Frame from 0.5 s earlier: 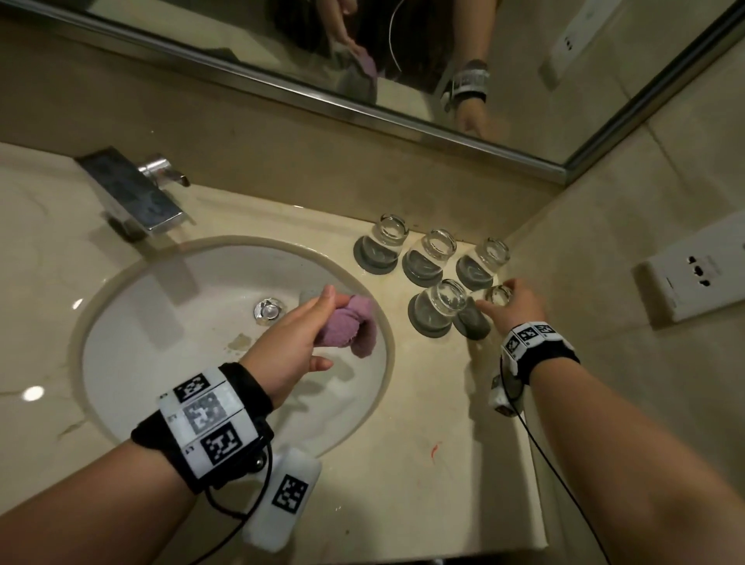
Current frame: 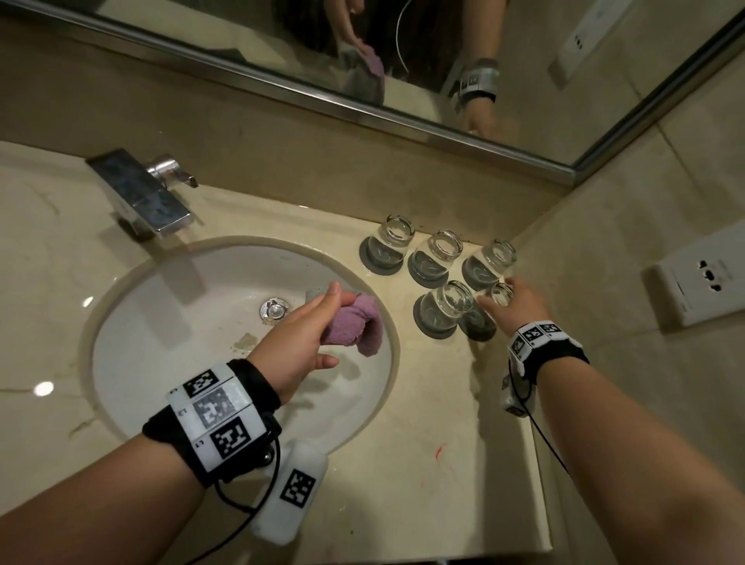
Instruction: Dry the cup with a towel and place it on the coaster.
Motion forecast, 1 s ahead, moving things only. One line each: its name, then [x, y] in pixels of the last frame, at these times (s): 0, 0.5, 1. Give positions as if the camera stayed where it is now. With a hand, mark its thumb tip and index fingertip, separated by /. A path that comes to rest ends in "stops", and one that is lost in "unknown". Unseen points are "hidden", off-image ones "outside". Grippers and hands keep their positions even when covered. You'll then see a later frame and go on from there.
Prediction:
purple and grey towel: [355, 323] [374, 359] [442, 371]
left hand: [335, 280]/[367, 294] [363, 307]/[392, 334] [347, 346]/[355, 361]
right hand: [479, 296]/[503, 283] [365, 385]/[383, 321] [460, 383]/[451, 349]

